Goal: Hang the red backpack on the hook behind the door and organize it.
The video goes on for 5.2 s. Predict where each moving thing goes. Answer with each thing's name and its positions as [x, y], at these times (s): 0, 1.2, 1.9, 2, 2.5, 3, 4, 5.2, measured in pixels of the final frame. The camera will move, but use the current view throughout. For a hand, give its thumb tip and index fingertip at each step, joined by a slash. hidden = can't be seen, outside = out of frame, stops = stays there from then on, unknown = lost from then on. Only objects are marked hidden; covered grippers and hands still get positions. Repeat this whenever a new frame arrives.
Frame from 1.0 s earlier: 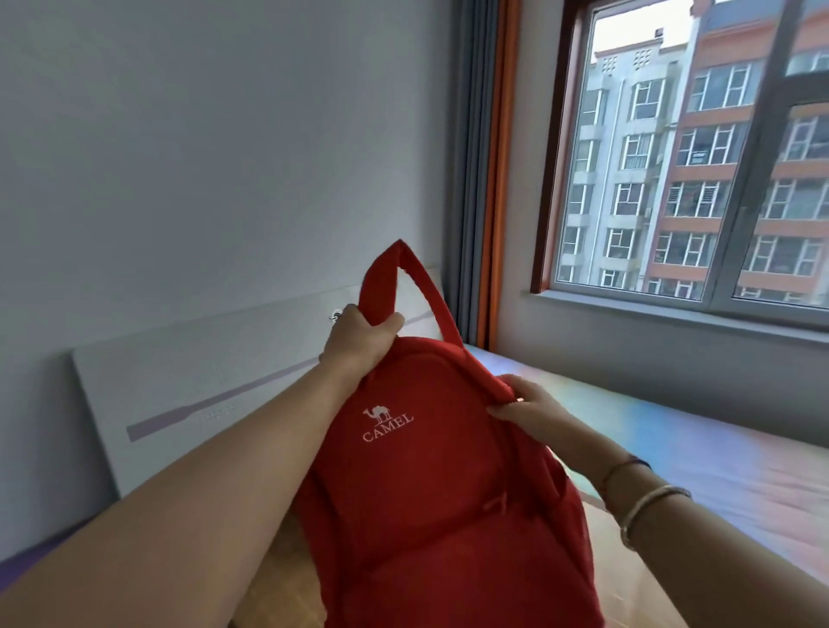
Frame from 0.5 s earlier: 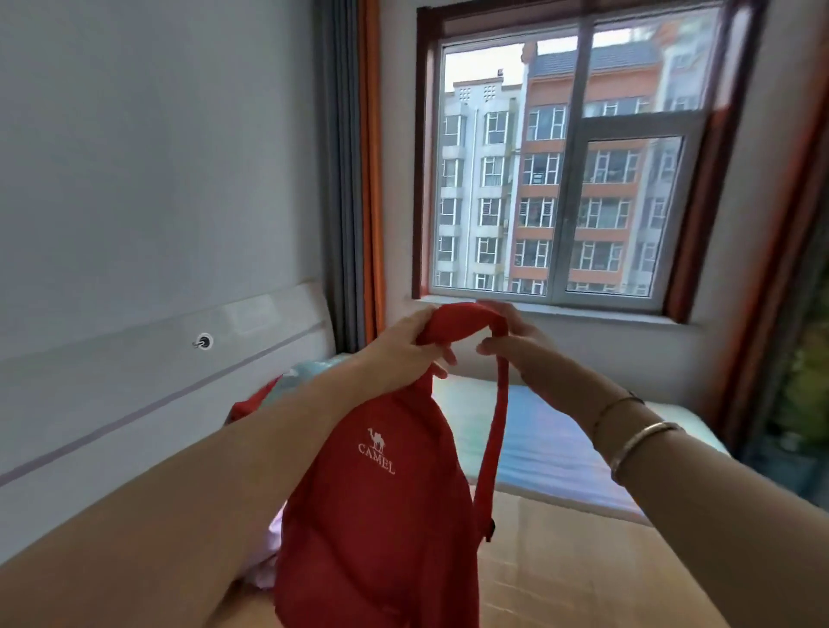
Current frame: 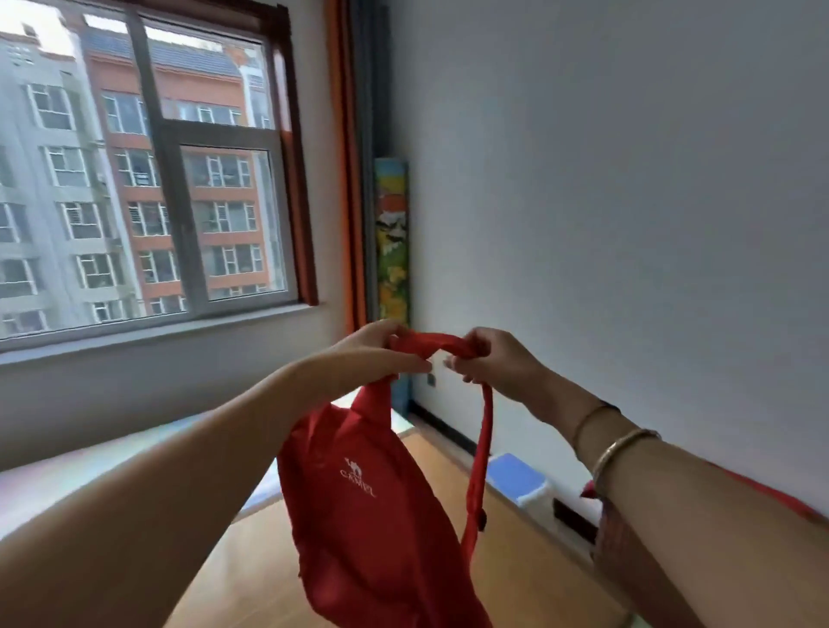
red Camel backpack: [376, 524] outside hidden hidden hidden hidden hidden hidden

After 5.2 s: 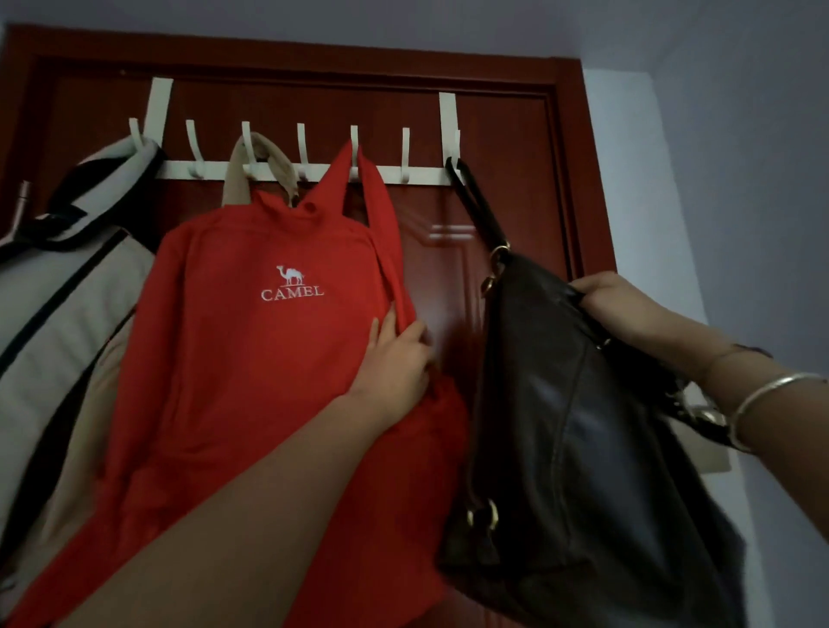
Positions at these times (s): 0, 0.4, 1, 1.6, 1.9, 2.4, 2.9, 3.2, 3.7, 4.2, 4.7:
red Camel backpack: [266, 395] [279, 383] [256, 385] [260, 355] [223, 378] stops
black leather handbag: [589, 460] [470, 485] [451, 392] stops
tan canvas backpack: [84, 453] [84, 453] [38, 460] [18, 400] [107, 442] [108, 492] [153, 476] [165, 505] [130, 502] [204, 511] [145, 529]
off-white backpack with black trim: [58, 350] [58, 350] [58, 350] [58, 350] [58, 350] [58, 350] outside outside outside outside outside
left hand: [421, 365]/[433, 358] [355, 339]/[381, 302] [167, 333]/[154, 327] [47, 211]/[63, 234] [107, 284]/[110, 315] [61, 416]/[109, 406] outside outside outside [93, 422]/[82, 396] outside
right hand: [585, 315]/[547, 326] [504, 350]/[509, 330] [135, 327]/[156, 287] [202, 325]/[227, 294] [187, 321]/[223, 300] [144, 345]/[94, 304] [75, 330]/[113, 344] [28, 345]/[112, 342] outside [97, 392]/[84, 407] [28, 344]/[22, 374]

